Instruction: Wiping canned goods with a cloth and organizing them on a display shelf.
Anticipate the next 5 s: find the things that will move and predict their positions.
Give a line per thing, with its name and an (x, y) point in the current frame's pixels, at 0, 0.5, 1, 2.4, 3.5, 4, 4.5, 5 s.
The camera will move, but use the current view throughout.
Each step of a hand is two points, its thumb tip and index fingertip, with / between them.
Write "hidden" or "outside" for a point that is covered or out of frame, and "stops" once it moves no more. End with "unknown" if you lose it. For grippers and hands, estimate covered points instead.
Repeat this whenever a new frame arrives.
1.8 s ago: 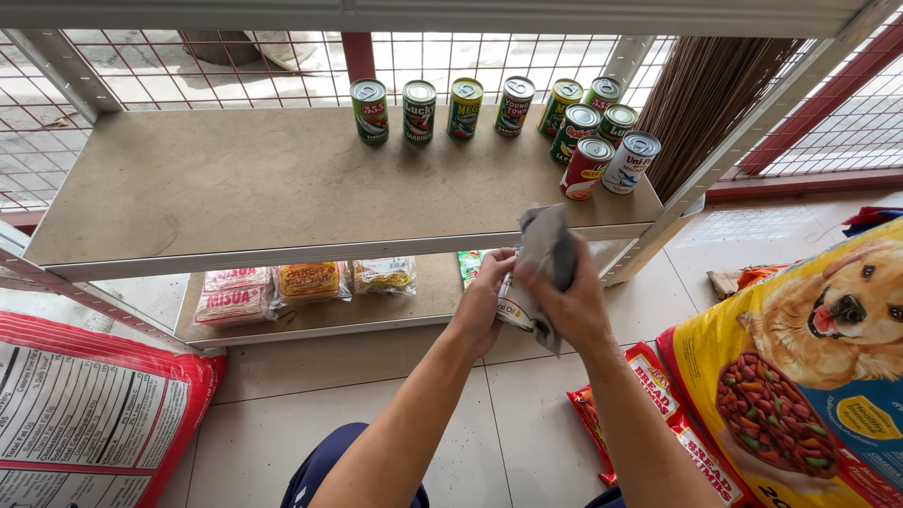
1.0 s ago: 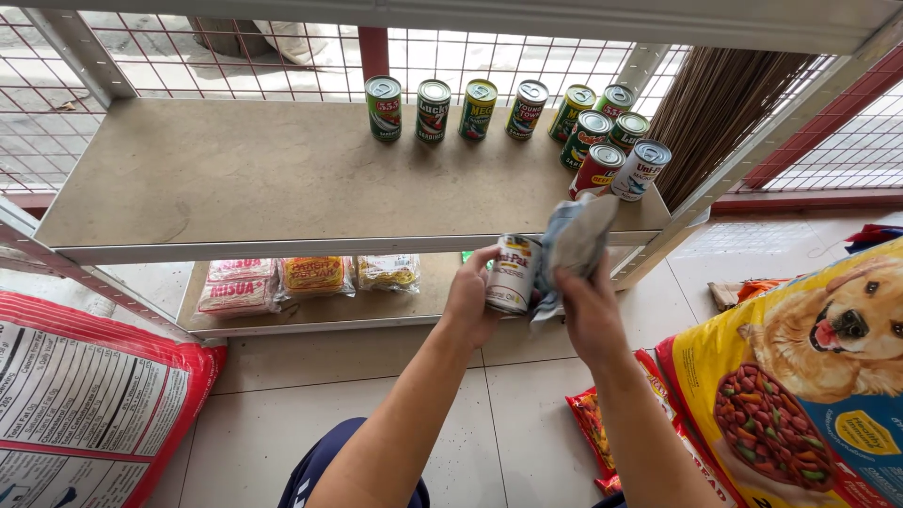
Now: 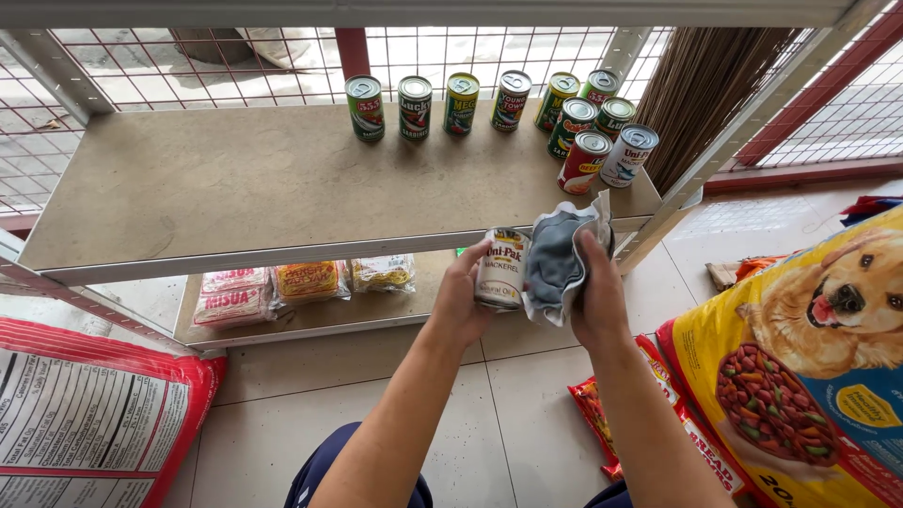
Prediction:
gray cleaning cloth: (562, 258) (526, 258) (528, 259) (534, 258) (582, 264) (531, 262) (519, 273) (582, 282)
white Uni-Pak mackerel can: (501, 268) (498, 299) (500, 278) (494, 292) (496, 271) (493, 299) (495, 284) (497, 271)
left hand: (485, 237)/(507, 246) (498, 245)/(505, 244) (488, 243)/(501, 236) (502, 252)/(510, 249) (469, 235)/(499, 246) (496, 249)/(505, 247) (497, 256)/(508, 254) (527, 266)/(506, 244)
right hand: (581, 229)/(564, 222) (483, 292)/(529, 220) (518, 285)/(538, 225) (502, 258)/(539, 227) (633, 237)/(601, 227) (499, 272)/(533, 229) (483, 307)/(522, 233) (554, 287)/(567, 286)

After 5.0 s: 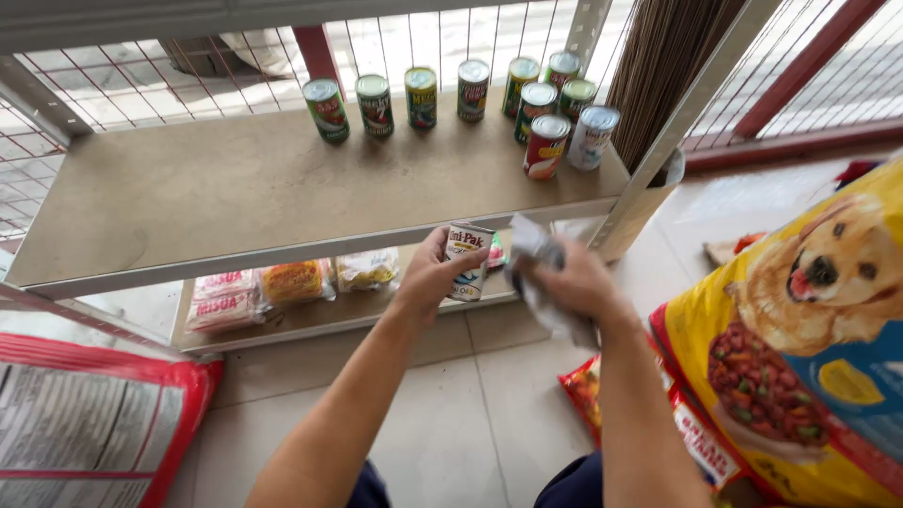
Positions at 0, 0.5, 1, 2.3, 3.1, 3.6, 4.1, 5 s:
gray cleaning cloth: (542, 268) (518, 303) (522, 304) (473, 316) (531, 291) (548, 251) (496, 224) (512, 247)
white Uni-Pak mackerel can: (466, 262) (470, 115) (482, 104) (480, 112) stops
UFC green peas can: hidden hidden hidden outside (434, 254) (456, 267) (470, 286) (453, 269)
left hand: (486, 256)/(468, 235) (488, 121)/(452, 90) (484, 105)/(458, 74) outside (396, 233)/(423, 223) (407, 224)/(446, 222) (420, 224)/(472, 223) (408, 215)/(454, 233)
right hand: (513, 275)/(529, 272) (502, 319)/(508, 293) (510, 316)/(517, 298) (480, 339)/(487, 320) (532, 243)/(526, 258) (598, 232)/(567, 220) (464, 240)/(495, 196) (539, 192)/(509, 209)

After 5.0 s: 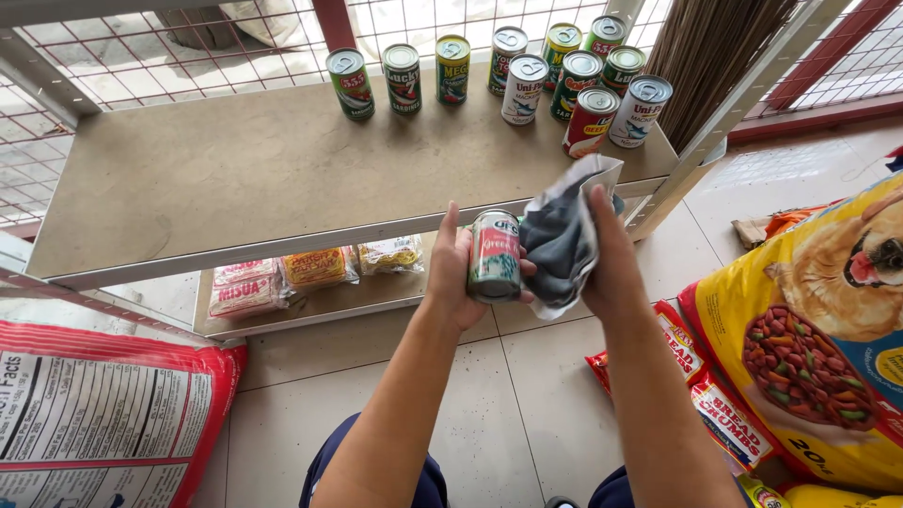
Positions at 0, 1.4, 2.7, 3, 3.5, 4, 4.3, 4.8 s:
gray cleaning cloth: (564, 237) (536, 244) (573, 232) (551, 213) (504, 249) (568, 197) (597, 206) (548, 202)
UFC green peas can: (495, 257) (499, 277) (498, 250) (490, 241) (501, 251) (512, 261) (483, 239) (503, 258)
left hand: (451, 201)/(495, 220) (483, 199)/(534, 236) (473, 212)/(493, 205) (460, 203)/(494, 214) (478, 220)/(500, 221) (504, 221)/(507, 214) (453, 203)/(491, 219) (489, 211)/(516, 233)
right hand: (598, 179)/(563, 196) (502, 268)/(528, 210) (612, 184)/(583, 194) (540, 275)/(559, 184) (483, 282)/(513, 197) (548, 200)/(563, 202) (609, 195)/(599, 191) (491, 241)/(530, 212)

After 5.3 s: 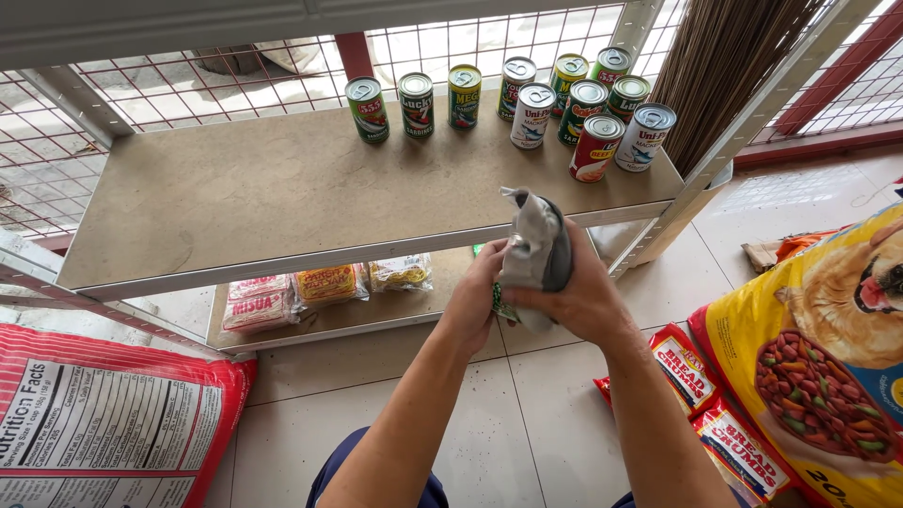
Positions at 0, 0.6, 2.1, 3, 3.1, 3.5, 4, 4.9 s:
gray cleaning cloth: (535, 251) (579, 224) (573, 236) (545, 244) (515, 269) (525, 269) (587, 238) (525, 276)
UFC green peas can: (502, 296) (490, 255) (524, 284) (513, 293) (511, 296) (503, 312) (497, 273) (495, 279)
left hand: (509, 247)/(521, 244) (464, 225)/(497, 237) (519, 249)/(535, 254) (498, 243)/(513, 251) (490, 240)/(518, 251) (489, 237)/(519, 251) (478, 229)/(504, 249) (496, 243)/(508, 257)
right hand: (489, 289)/(533, 223) (543, 254)/(568, 217) (557, 237)/(563, 238) (504, 269)/(533, 239) (487, 314)/(525, 229) (496, 298)/(524, 231) (623, 221)/(592, 216) (491, 312)/(519, 241)

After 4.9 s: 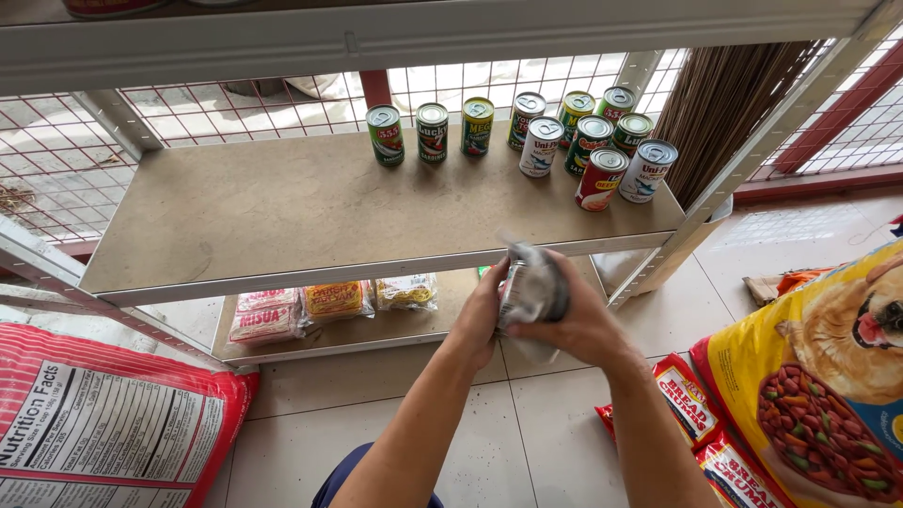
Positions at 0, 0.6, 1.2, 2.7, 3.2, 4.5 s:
gray cleaning cloth: (532, 289) (630, 250) (533, 264) (524, 288) (582, 260) (546, 251)
UFC green peas can: (502, 292) (495, 270) (511, 318) hidden (525, 309) (519, 308)
left hand: (504, 257)/(515, 271) (467, 238)/(501, 249) (510, 261)/(521, 270) (493, 247)/(528, 266) (519, 262)/(534, 281) (516, 262)/(525, 275)
right hand: (499, 323)/(528, 255) (657, 231)/(630, 227) (504, 307)/(535, 242) (501, 305)/(525, 247) (563, 254)/(576, 258) (513, 278)/(543, 250)

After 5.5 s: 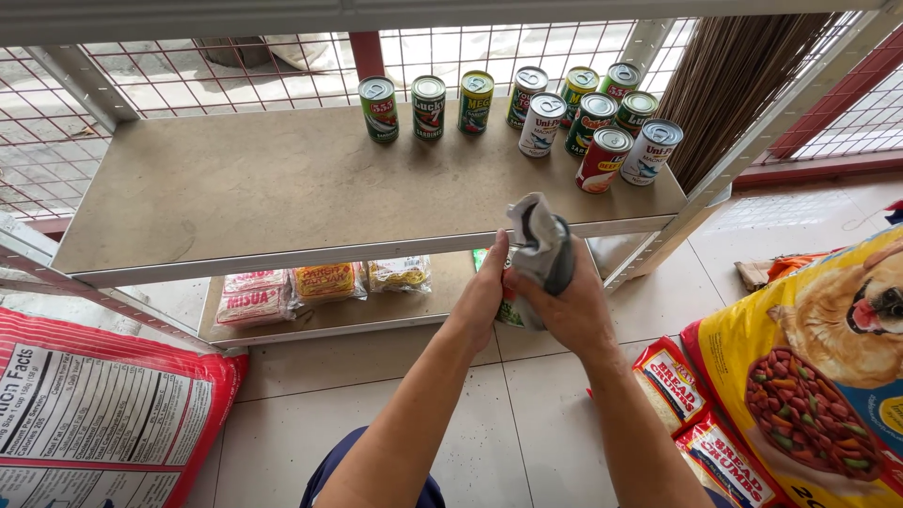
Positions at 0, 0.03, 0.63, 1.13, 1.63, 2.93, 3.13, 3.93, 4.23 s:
gray cleaning cloth: (539, 251) (532, 258) (600, 252) (551, 333) (549, 330) (528, 329) (521, 331) stops
UFC green peas can: (511, 299) (506, 303) (486, 279) (515, 192) (501, 137) (528, 131) stops
left hand: (499, 238)/(520, 250) (497, 235)/(521, 247) (515, 269)/(494, 247) (521, 195)/(483, 157) (485, 151)/(474, 109) (522, 138)/(495, 91) (631, 110)/(626, 91) outside outside
right hand: (493, 273)/(536, 235) (484, 284)/(532, 229) (604, 226)/(606, 247) (548, 361)/(564, 340) (554, 355)/(564, 334) (533, 356)/(536, 336) (530, 359)/(527, 344) (520, 363)/(518, 344) (523, 360)/(524, 340)

